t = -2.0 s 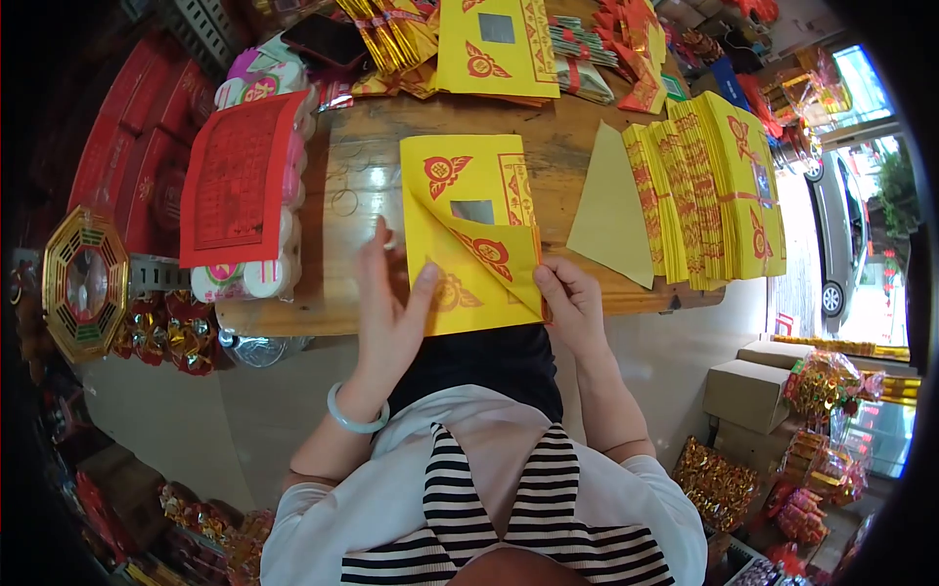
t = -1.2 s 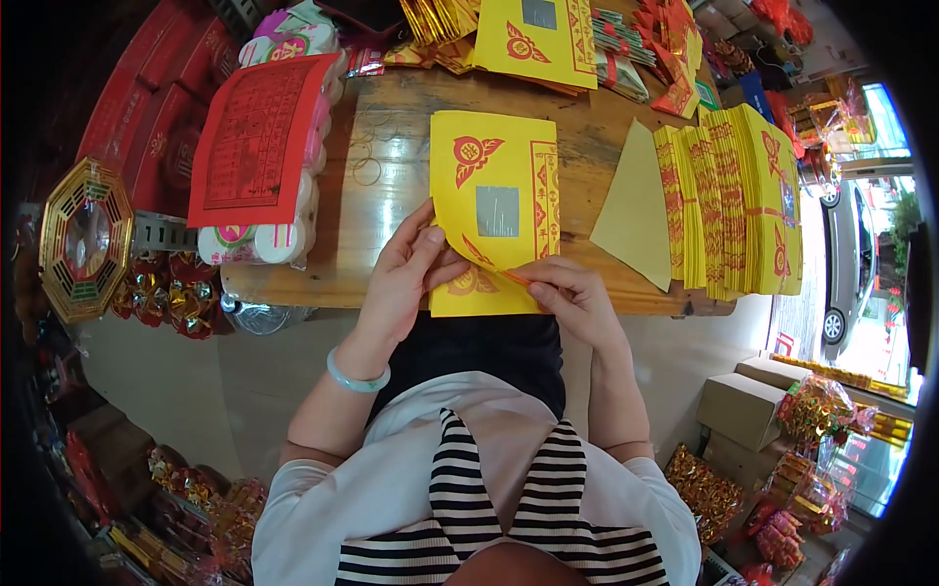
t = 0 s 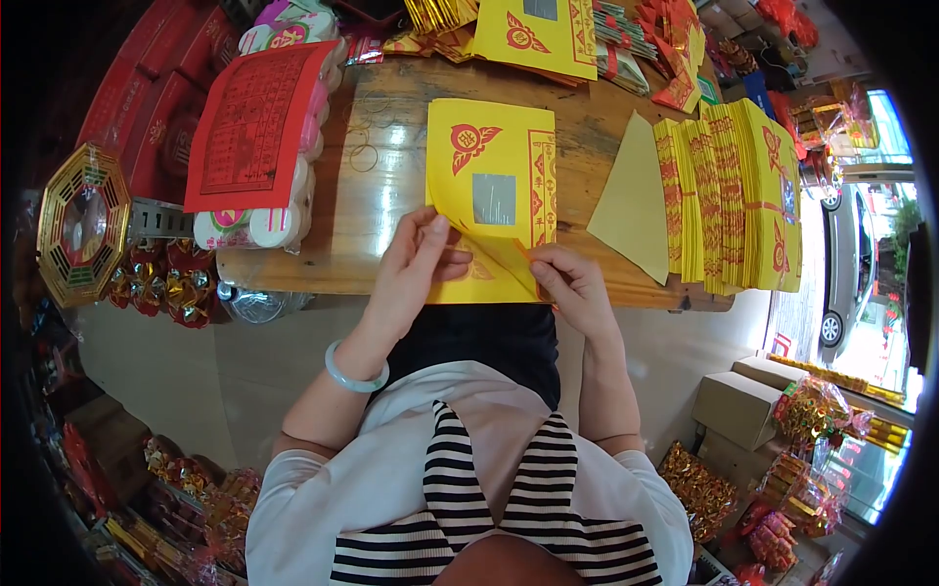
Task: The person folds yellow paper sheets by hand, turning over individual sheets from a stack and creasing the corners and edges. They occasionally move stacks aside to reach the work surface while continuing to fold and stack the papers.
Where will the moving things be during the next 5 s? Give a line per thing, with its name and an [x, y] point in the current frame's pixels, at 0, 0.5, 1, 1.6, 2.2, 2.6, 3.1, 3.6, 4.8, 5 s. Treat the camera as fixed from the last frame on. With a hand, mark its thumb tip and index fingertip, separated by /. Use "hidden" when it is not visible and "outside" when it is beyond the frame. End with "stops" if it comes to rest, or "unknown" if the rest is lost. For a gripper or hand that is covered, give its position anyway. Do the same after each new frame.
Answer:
bunch of yellow joss paper sheets: [493, 199] [493, 197] [494, 198] [493, 198] [469, 189] [467, 181] [468, 181] [504, 186] [402, 217] [420, 218]
left hand: [443, 223]/[434, 196] [444, 221]/[456, 206] [447, 222]/[457, 205] [458, 234]/[460, 211] [469, 232]/[471, 216] [459, 225]/[460, 208] [472, 216]/[468, 207] [505, 215]/[504, 211] [368, 267]/[375, 239] [391, 266]/[402, 239]
right hand: [533, 266]/[524, 261] [527, 284]/[513, 265] [524, 288]/[511, 267] [548, 268]/[544, 258] [521, 290]/[526, 255] [519, 286]/[533, 245] [530, 282]/[541, 243] [564, 275]/[574, 247] [497, 268]/[497, 233] [487, 248]/[484, 233]

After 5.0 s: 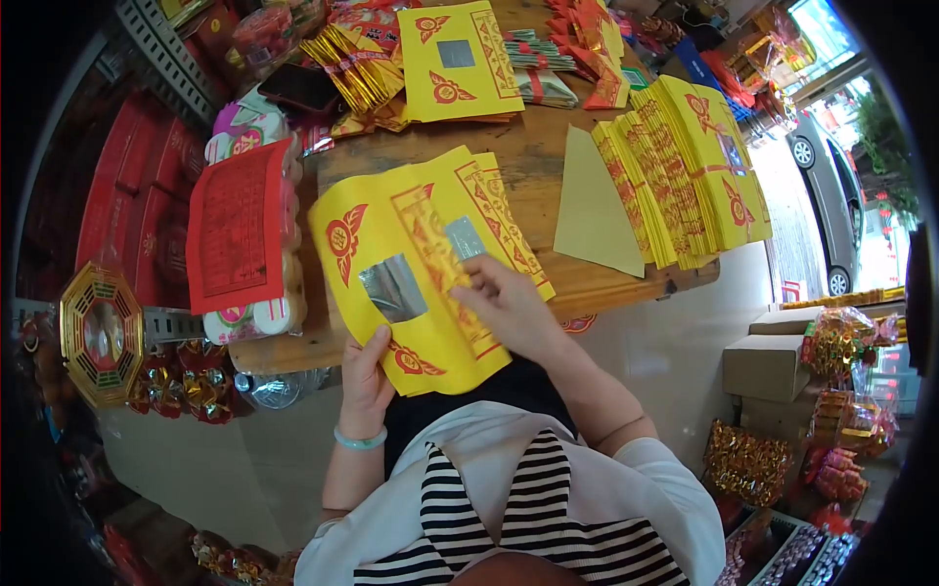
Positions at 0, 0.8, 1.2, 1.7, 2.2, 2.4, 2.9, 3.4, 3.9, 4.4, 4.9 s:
bunch of yellow joss paper sheets: [403, 281] [459, 212] [483, 209] [457, 202] [451, 47] [455, 57] stops
bunch of yellow joss paper sheets: hidden [468, 320] [468, 320] [468, 320] [468, 320] [468, 320] [468, 320] [426, 275] [429, 273] [420, 278] [427, 271]
left hand: [384, 329]/[388, 304] [392, 265]/[375, 234] [443, 242]/[423, 207] [430, 257]/[426, 237] [407, 267]/[410, 246] [385, 277]/[389, 258] [397, 292]/[400, 277] [378, 303]/[383, 289] [382, 305]/[387, 291] [402, 298]/[394, 271] [408, 303]/[398, 274]
right hand: [460, 293]/[456, 281] [533, 241]/[533, 228] [533, 239]/[530, 222] [514, 240]/[511, 228] [510, 57]/[521, 52] [521, 85]/[533, 68] [507, 329]/[496, 291] [514, 311]/[501, 288] [523, 301]/[505, 287] [525, 297]/[510, 283] [527, 294]/[512, 279]

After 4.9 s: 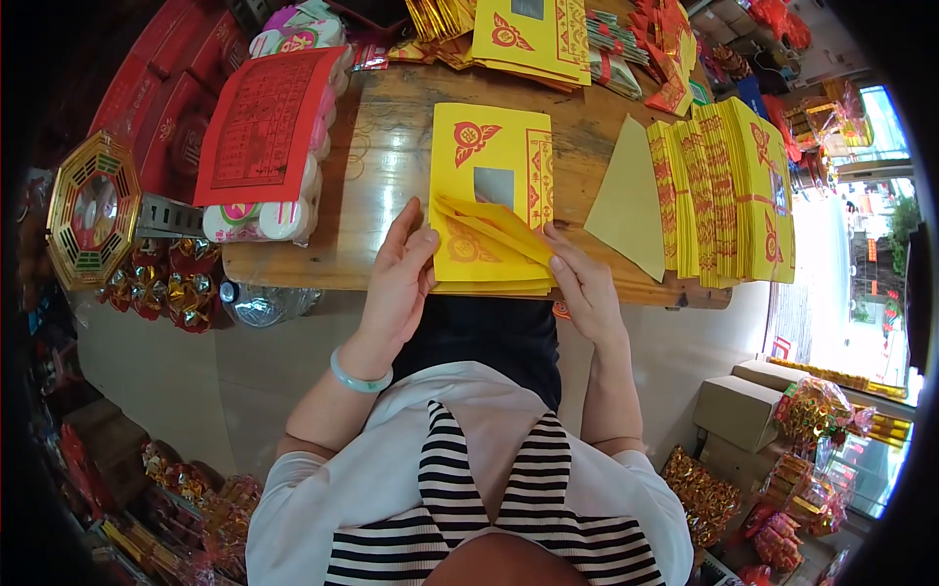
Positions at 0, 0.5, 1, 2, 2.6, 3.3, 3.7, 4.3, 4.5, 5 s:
left hand: [429, 238]/[424, 207] [449, 231]/[446, 210] [415, 220]/[420, 212] [434, 215]/[465, 215] [442, 218]/[471, 210] [444, 220]/[472, 206] [443, 224]/[462, 212] [468, 224]/[472, 208] [469, 225]/[471, 213] [431, 229]/[435, 211]
right hand: [553, 262]/[541, 242] [550, 265]/[536, 246] [546, 275]/[528, 253] [522, 291]/[524, 258] [509, 286]/[503, 265] [513, 283]/[504, 267] [523, 277]/[519, 264] [508, 279]/[506, 242] [514, 277]/[509, 241] [591, 257]/[597, 242]

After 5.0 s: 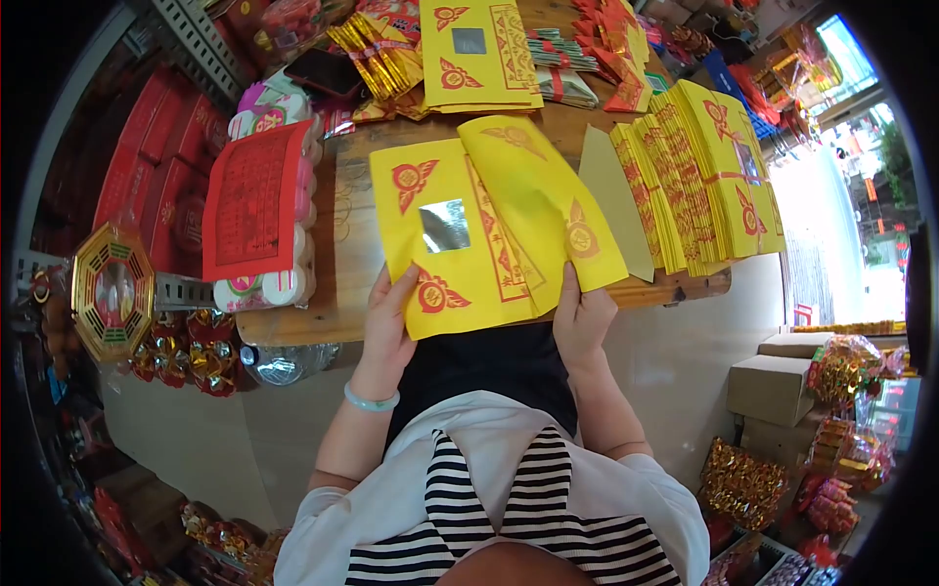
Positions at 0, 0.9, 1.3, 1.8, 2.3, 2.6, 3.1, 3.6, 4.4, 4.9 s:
bunch of yellow joss paper sheets: [467, 227] [406, 246] [457, 225] [457, 230] [439, 227] [455, 178] [485, 36] [480, 45] stops
bunch of yellow joss paper sheets: hidden hidden hidden hidden [485, 302] [485, 302] [485, 302] [485, 302] [502, 229] [480, 234]
left hand: [414, 274]/[418, 257] [380, 298]/[387, 272] [410, 290]/[414, 269] [412, 293]/[416, 271] [423, 264]/[413, 232] [431, 253]/[423, 230] [418, 257]/[418, 236] [401, 302]/[394, 270] [413, 284]/[417, 264] [405, 290]/[404, 268]
right hand: [568, 274]/[571, 259] [469, 281]/[464, 273] [510, 242]/[524, 230] [500, 253]/[509, 234] [509, 260]/[513, 232] [523, 222]/[521, 212] [538, 78]/[553, 65] [487, 332]/[477, 289] [521, 305]/[512, 289] [536, 284]/[536, 282]

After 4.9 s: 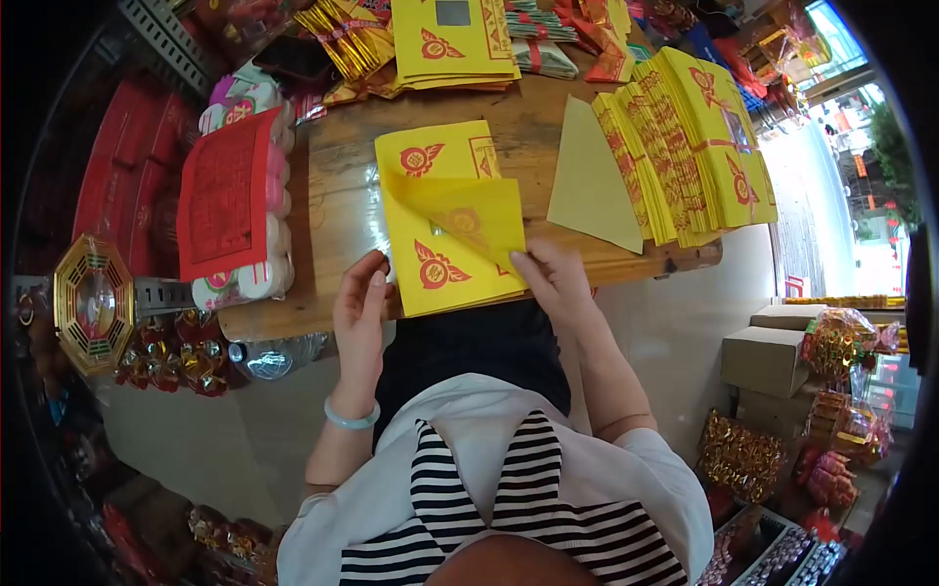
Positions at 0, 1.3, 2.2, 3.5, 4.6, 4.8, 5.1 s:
left hand: [382, 276]/[380, 254] [456, 329]/[470, 322] [417, 269]/[429, 247] [398, 229]/[442, 225] [389, 232]/[437, 224] stops
right hand: [518, 261]/[518, 259] [532, 236]/[527, 241] [493, 285]/[482, 261] [494, 287]/[486, 272] [491, 291]/[482, 276] unknown

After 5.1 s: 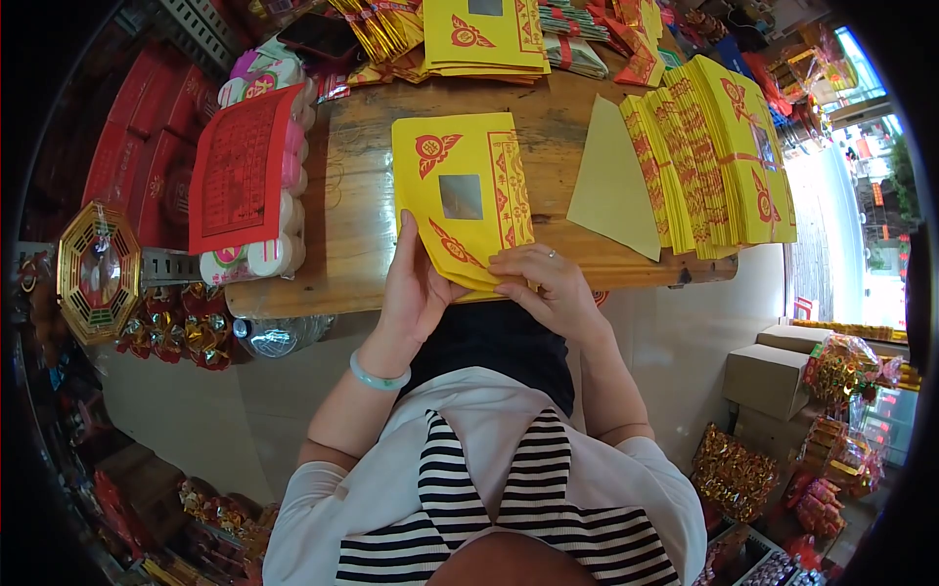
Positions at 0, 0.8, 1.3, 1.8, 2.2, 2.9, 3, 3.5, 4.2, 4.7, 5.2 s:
bunch of yellow joss paper sheets: [461, 198] [462, 198] [462, 198] [462, 200] [462, 201] [462, 199] [462, 199] [462, 200] [463, 200] [456, 207] [369, 222]
right hand: [503, 291]/[497, 271] [503, 293]/[498, 272] [507, 286]/[501, 270] [514, 275]/[505, 259] [496, 295]/[492, 269] [495, 300]/[492, 270] [497, 299]/[492, 270] [509, 276]/[510, 251] [498, 279]/[487, 248] [536, 272]/[530, 244] [506, 268]/[493, 236]

